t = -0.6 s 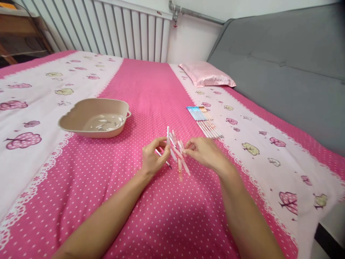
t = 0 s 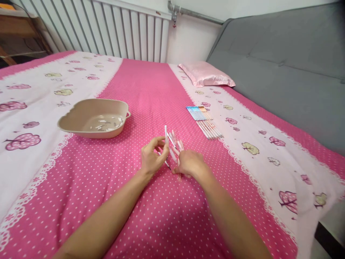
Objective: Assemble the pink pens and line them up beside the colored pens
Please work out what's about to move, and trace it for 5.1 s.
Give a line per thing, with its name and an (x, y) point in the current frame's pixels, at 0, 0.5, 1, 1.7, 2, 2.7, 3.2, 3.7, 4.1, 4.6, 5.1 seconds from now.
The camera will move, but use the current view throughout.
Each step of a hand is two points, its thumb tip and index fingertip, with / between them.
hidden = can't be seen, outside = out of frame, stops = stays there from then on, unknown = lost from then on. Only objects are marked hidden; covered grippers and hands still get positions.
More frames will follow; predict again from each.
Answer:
white pen refill: (166, 135) (166, 135) (167, 136) (173, 138) (176, 142) (179, 141) (179, 142) (179, 140) hidden hidden hidden
translucent pink pen barrel: (182, 169) (183, 170) (191, 145) (193, 123) (197, 118) (190, 121) (189, 122) (185, 126) (181, 129) (180, 132) (180, 131)
pink pen tip section: (167, 147) (167, 147) (167, 147) (172, 149) (174, 151) (176, 150) (176, 150) stops
left hand: (167, 145)/(167, 139) (167, 145)/(167, 139) (168, 145)/(168, 140) (172, 149)/(173, 144) (174, 151)/(175, 146) stops
right hand: (174, 172)/(181, 170) (183, 167)/(186, 174) (192, 146)/(195, 154) (189, 129)/(192, 128) (190, 125)/(194, 123) (186, 129)/(188, 126) (185, 130)/(187, 127) (181, 132)/(182, 127) (178, 135)/(180, 131) (177, 137)/(179, 133) (177, 137)/(178, 134)

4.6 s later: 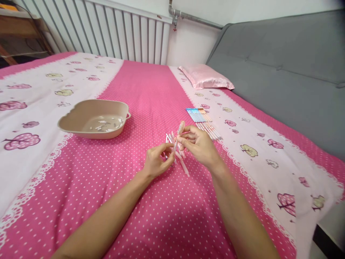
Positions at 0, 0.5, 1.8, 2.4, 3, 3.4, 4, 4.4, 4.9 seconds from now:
right hand: (176, 138)/(179, 135) (176, 138)/(178, 135) (175, 141)/(177, 136) (175, 140)/(176, 136) (175, 141)/(174, 135) (174, 142)/(178, 139) (173, 143)/(177, 143) (172, 144)/(175, 138) (177, 142)/(176, 131)

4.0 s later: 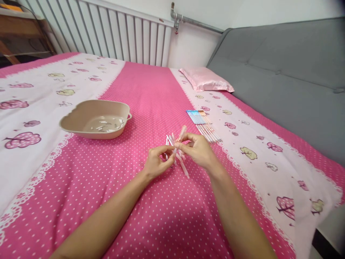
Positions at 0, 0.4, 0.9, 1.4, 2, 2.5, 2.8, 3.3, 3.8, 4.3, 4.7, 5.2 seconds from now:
right hand: (174, 144)/(177, 144) (173, 145)/(176, 140) (178, 143)/(176, 132) (174, 144)/(177, 133) (176, 145)/(175, 133) (174, 144)/(175, 134) (172, 144)/(175, 133) (177, 143)/(176, 130) (174, 144)/(177, 132) (175, 143)/(176, 128) (174, 143)/(176, 133) (173, 143)/(176, 130)

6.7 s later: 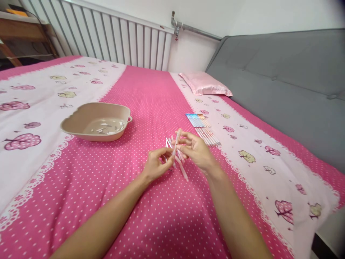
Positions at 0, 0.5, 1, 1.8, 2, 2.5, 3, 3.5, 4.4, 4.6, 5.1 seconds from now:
translucent pink pen barrel: (177, 139) (178, 138) (177, 138) (181, 136) (180, 136) (177, 136) (175, 137) (173, 138) (157, 132) (158, 132) (161, 130)
pink pen tip section: (174, 153) (174, 154) (173, 153) (175, 150) (174, 149) (174, 150) (174, 152) (173, 153) (165, 145) stops
left hand: (174, 157)/(177, 154) (174, 156)/(177, 155) (174, 156)/(178, 153) (175, 154)/(179, 154) (174, 153)/(179, 154) (174, 153)/(176, 157) (176, 155)/(176, 159) (175, 156)/(173, 162) (168, 146)/(167, 149) (169, 145)/(167, 148) (169, 146)/(168, 146)
right hand: (175, 146)/(175, 134) (171, 146)/(175, 134) (173, 147)/(173, 134) (174, 144)/(176, 135) (173, 143)/(175, 135) (172, 145)/(172, 137) (170, 148)/(173, 139) (170, 150)/(172, 139) (167, 154)/(170, 150) (167, 155)/(168, 151) (170, 153)/(167, 153)

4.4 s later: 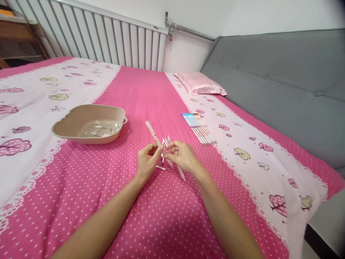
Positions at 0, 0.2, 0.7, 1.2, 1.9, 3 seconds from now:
translucent pink pen barrel: (153, 133) (153, 133) (156, 131) (153, 134) (182, 130) (197, 136)
pink pen tip section: (161, 146) (161, 146) (163, 145) (162, 146) (192, 141) hidden
right hand: (163, 155)/(166, 151) (163, 156)/(165, 152) (166, 154)/(164, 153) (165, 156)/(168, 154) (188, 140)/(187, 143) (202, 144)/(202, 146)

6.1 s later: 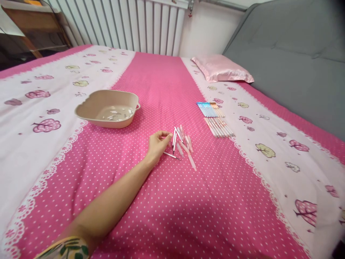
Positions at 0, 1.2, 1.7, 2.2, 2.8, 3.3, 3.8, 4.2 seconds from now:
translucent pink pen shell: (190, 158) (190, 158) (190, 158) (190, 158) (190, 155) (185, 140) (179, 135) (163, 129)
left hand: (174, 134)/(171, 136) (172, 133)/(171, 135) (172, 134)/(170, 136) (172, 134)/(171, 136) (171, 135)/(171, 136) (176, 140)/(178, 133) (177, 138)/(177, 136) (166, 129)/(164, 126)

